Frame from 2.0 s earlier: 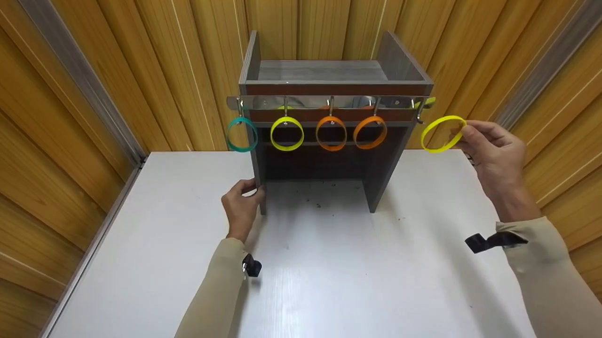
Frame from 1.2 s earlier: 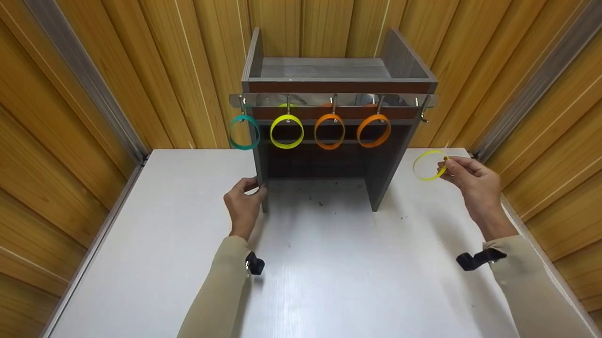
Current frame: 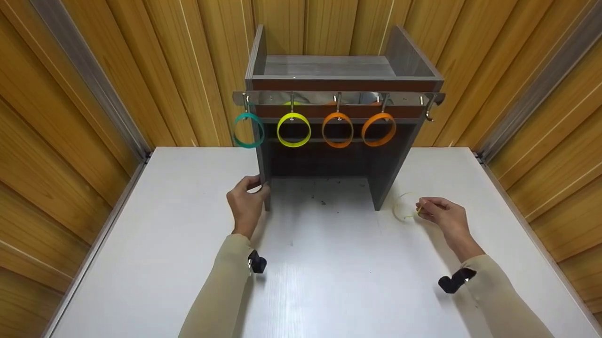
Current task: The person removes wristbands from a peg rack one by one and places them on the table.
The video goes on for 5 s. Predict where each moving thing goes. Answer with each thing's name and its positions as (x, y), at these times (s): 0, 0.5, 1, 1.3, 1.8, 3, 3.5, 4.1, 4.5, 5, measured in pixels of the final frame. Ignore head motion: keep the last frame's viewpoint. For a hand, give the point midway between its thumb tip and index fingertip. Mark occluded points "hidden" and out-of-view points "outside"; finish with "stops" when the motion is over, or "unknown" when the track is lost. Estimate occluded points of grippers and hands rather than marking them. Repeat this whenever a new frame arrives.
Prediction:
right hand: (426, 204) (420, 212) (421, 216) (422, 217) (425, 213) (418, 162) (407, 148) (396, 142) (396, 141) (404, 135)

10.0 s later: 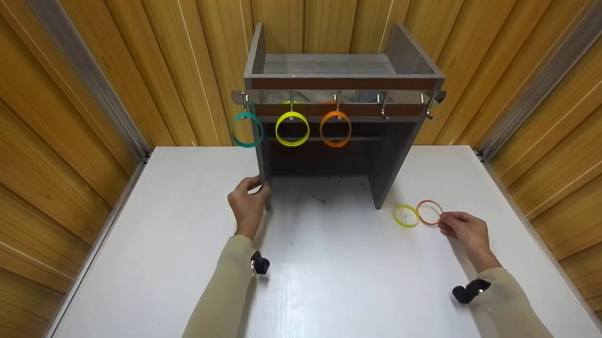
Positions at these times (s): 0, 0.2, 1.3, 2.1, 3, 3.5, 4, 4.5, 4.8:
right hand: (446, 218) (446, 219) (444, 201) (422, 180) (390, 164) (377, 157) (365, 148) (354, 144) (351, 142)

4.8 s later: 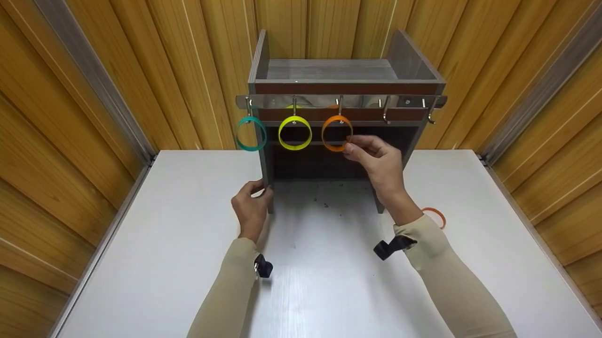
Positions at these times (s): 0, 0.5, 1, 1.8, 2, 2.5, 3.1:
orange wristband: (337, 133) (338, 134) (343, 128) (364, 136) (371, 139) (384, 150) (404, 164)
right hand: (353, 146) (357, 141) (364, 136) (386, 144) (393, 148) (406, 159) (425, 174)

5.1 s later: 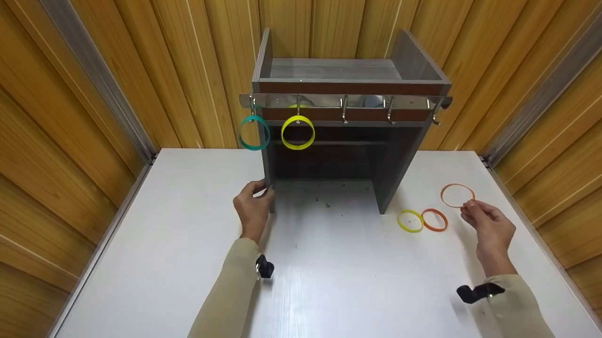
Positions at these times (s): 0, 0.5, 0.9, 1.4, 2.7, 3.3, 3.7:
orange wristband: (458, 195) (461, 208) (460, 215) (459, 220) hidden (459, 221) (459, 221)
right hand: (475, 204) (477, 215) (475, 223) (476, 230) (424, 191) (405, 188) (399, 187)

